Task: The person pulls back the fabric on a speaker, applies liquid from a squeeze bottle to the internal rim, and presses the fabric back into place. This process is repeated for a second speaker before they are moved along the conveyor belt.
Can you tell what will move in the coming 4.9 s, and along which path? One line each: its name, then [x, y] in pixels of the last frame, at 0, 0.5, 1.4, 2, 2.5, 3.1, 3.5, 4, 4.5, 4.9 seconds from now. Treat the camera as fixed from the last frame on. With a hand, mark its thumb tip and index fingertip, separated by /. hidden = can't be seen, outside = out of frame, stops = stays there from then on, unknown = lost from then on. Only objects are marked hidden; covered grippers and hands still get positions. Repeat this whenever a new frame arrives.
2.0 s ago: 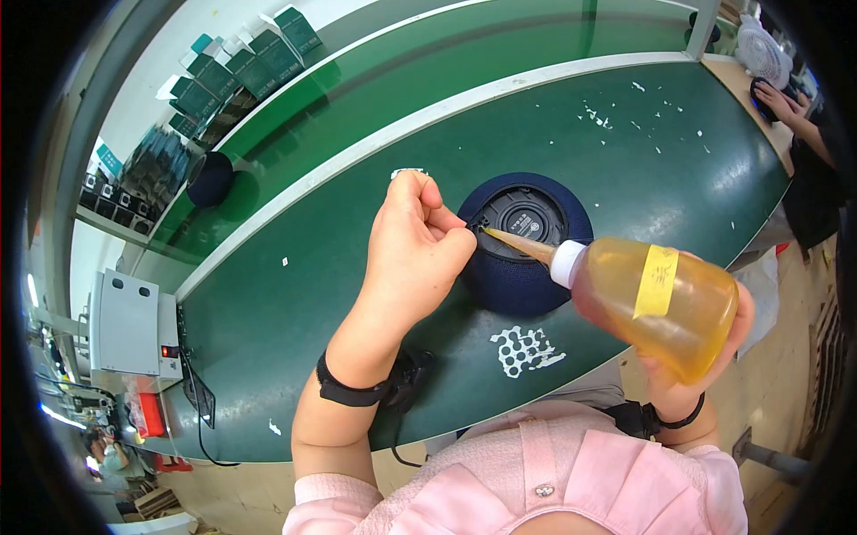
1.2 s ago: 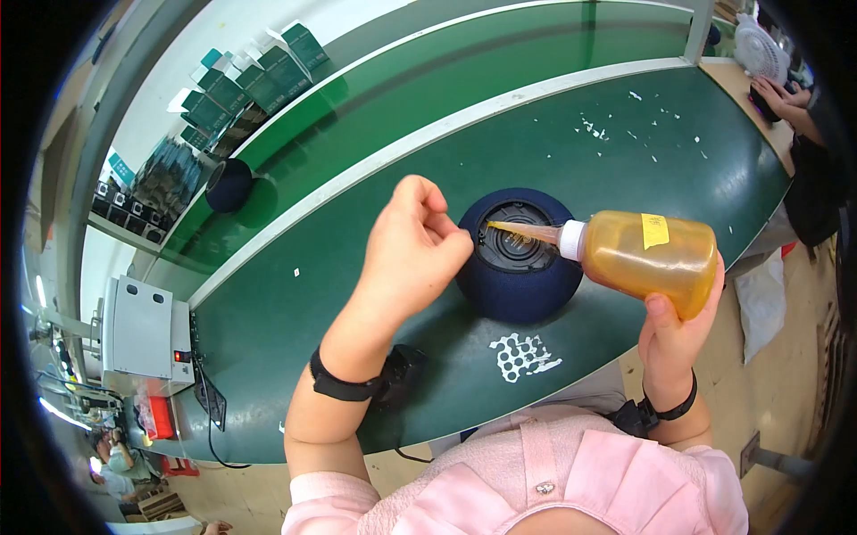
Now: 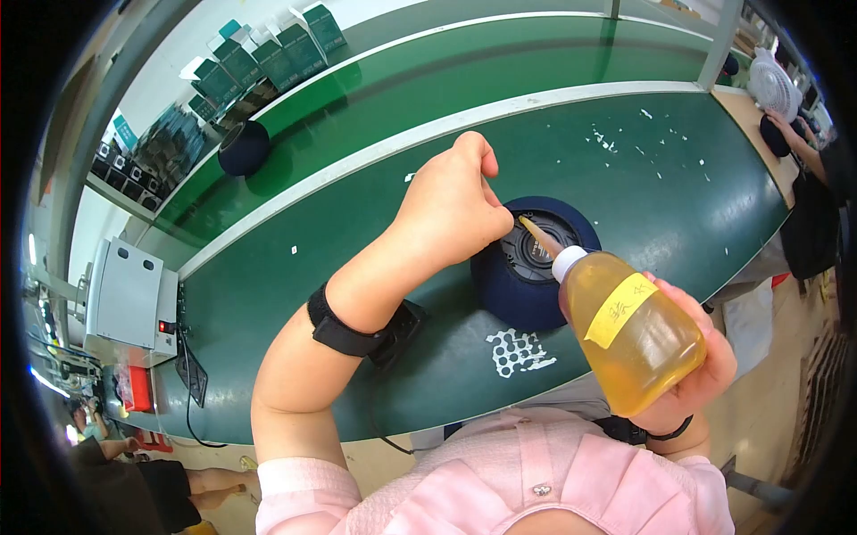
squeeze bottle of amber glue: [621, 321] [626, 324] [661, 296] [670, 306] [664, 322] [669, 315] [668, 314] [659, 321] [655, 327] [663, 330]
navy fabric-covered round speaker: [534, 262] [535, 262] [549, 266] [552, 266] [554, 268] [568, 262] [570, 261] [572, 264] stops
left hand: [490, 212]/[482, 175] [489, 212]/[482, 176] [506, 227]/[495, 190] [556, 203]/[564, 190] [559, 198]/[579, 168] [536, 206]/[530, 166] [561, 209]/[572, 174] [550, 195]/[551, 158] stops
right hand: [596, 373]/[700, 322] [600, 376]/[702, 323] [647, 350]/[729, 286] [644, 360]/[738, 303] [629, 389]/[737, 321] [635, 375]/[739, 319] [634, 374]/[737, 316] [628, 366]/[727, 327] [626, 374]/[722, 338] [630, 374]/[732, 338]

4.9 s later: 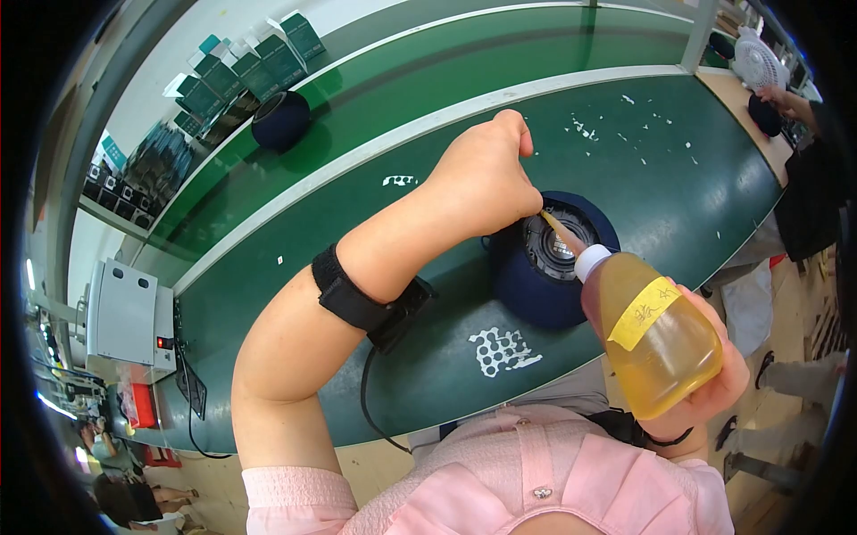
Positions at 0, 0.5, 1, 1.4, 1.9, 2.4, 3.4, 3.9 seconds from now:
squeeze bottle of amber glue: [644, 325] [661, 324] [669, 312] [662, 323] [658, 329] [673, 328] [669, 348] [675, 348]
navy fabric-covered round speaker: [554, 259] [554, 259] [557, 261] [563, 263] [560, 263] [566, 267] [581, 271] [582, 270]
left hand: [521, 195]/[514, 156] [521, 195]/[513, 158] [522, 207]/[515, 169] [555, 183]/[559, 165] [568, 201]/[591, 178] [546, 197]/[550, 160] [550, 212]/[536, 175] [547, 211]/[536, 174]
right hand: [612, 371]/[720, 331] [632, 368]/[724, 329] [640, 352]/[736, 312] [629, 374]/[732, 322] [623, 376]/[721, 335] [636, 376]/[739, 333] [709, 382]/[735, 336] [637, 387]/[728, 354]

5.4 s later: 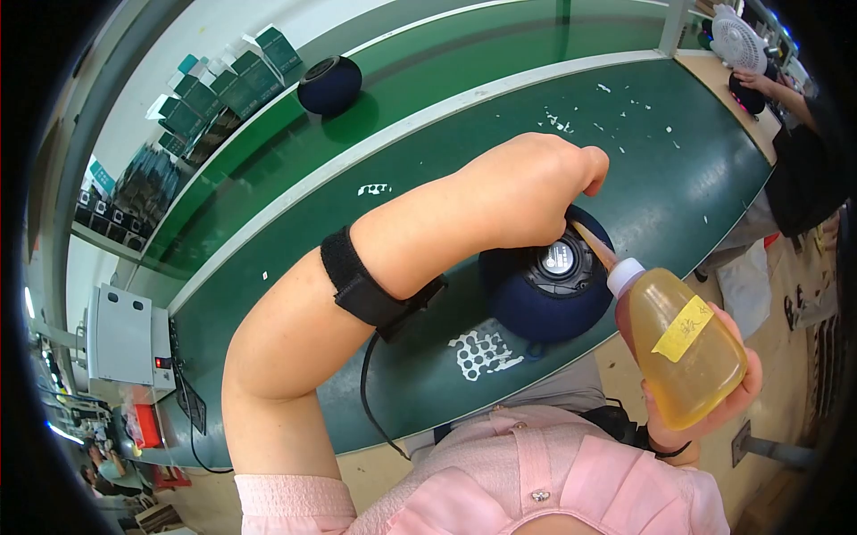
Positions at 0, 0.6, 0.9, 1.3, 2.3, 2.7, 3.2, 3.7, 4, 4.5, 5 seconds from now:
squeeze bottle of amber glue: hidden [704, 290] [683, 253] [683, 243] [729, 249] [718, 213] [710, 208] [700, 210] [699, 205] [701, 201] [707, 208]
navy fabric-covered round speaker: [549, 273] [548, 260] [551, 256] [553, 254] [595, 142] [640, 84] stops
navy fabric-covered round speaker: [329, 86] [329, 86] [329, 86] [329, 86] [329, 86] [329, 86] [383, 59] [386, 55] [404, 62] [422, 172] [468, 210]
left hand: [549, 206]/[582, 183] [526, 183]/[529, 152] [526, 190]/[522, 156] [521, 160]/[519, 126] [596, 180]/[547, 113] [501, 77]/[487, 61] [401, 56]/[347, 46] [402, 51]/[354, 43] [407, 61]/[360, 50] [408, 229]/[460, 164] [498, 278]/[533, 265]

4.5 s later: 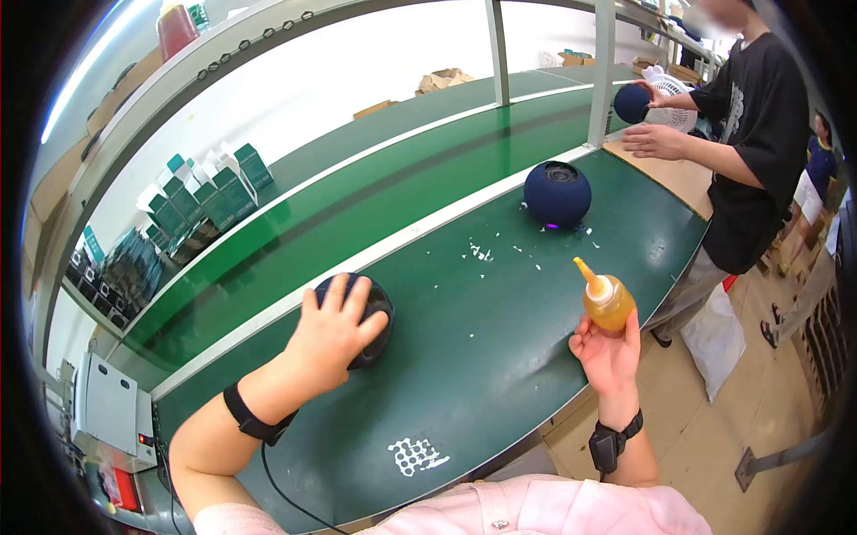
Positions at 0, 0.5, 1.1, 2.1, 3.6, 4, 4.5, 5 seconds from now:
squeeze bottle of amber glue: [607, 300] [611, 305] [602, 313] [599, 310] [533, 290] [404, 280] [407, 293] [404, 295]
navy fabric-covered round speaker: [351, 321] [385, 347] [383, 362] [391, 258] [401, 196] stops
left hand: [346, 361]/[379, 314] [413, 397]/[440, 386] [372, 362]/[357, 332] [403, 284]/[355, 240] [334, 324]/[326, 310] [326, 314]/[325, 311] [327, 310]/[326, 322] [325, 307]/[323, 326]
right hand: [635, 307]/[600, 298] [637, 312]/[598, 306] [632, 320]/[601, 300] [629, 318]/[602, 297] [571, 292]/[531, 295] [437, 269]/[414, 285] [434, 279]/[417, 290] [434, 278]/[415, 294]

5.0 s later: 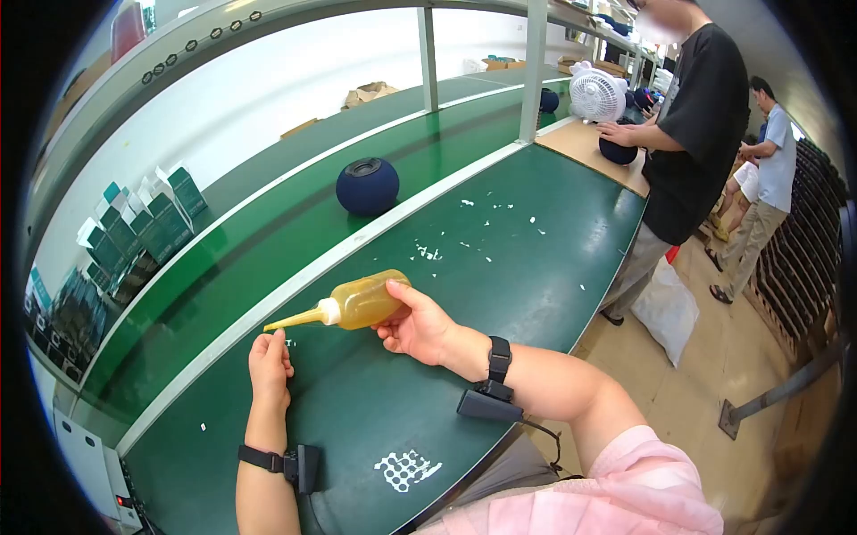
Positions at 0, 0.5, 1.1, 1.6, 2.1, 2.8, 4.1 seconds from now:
squeeze bottle of amber glue: [362, 301] [362, 300] [363, 300] [365, 296] [364, 296] [355, 303] [354, 318]
left hand: [278, 327]/[279, 349] [280, 327]/[284, 349] [277, 327]/[282, 343] [288, 329]/[289, 352] [282, 328]/[287, 346] [301, 338]/[291, 360] [303, 338]/[295, 360]
right hand: [390, 278]/[372, 299] [391, 277]/[373, 297] [390, 277]/[370, 299] [393, 272]/[371, 299] [393, 272]/[367, 304] [390, 280]/[361, 300] [363, 345]/[347, 317]

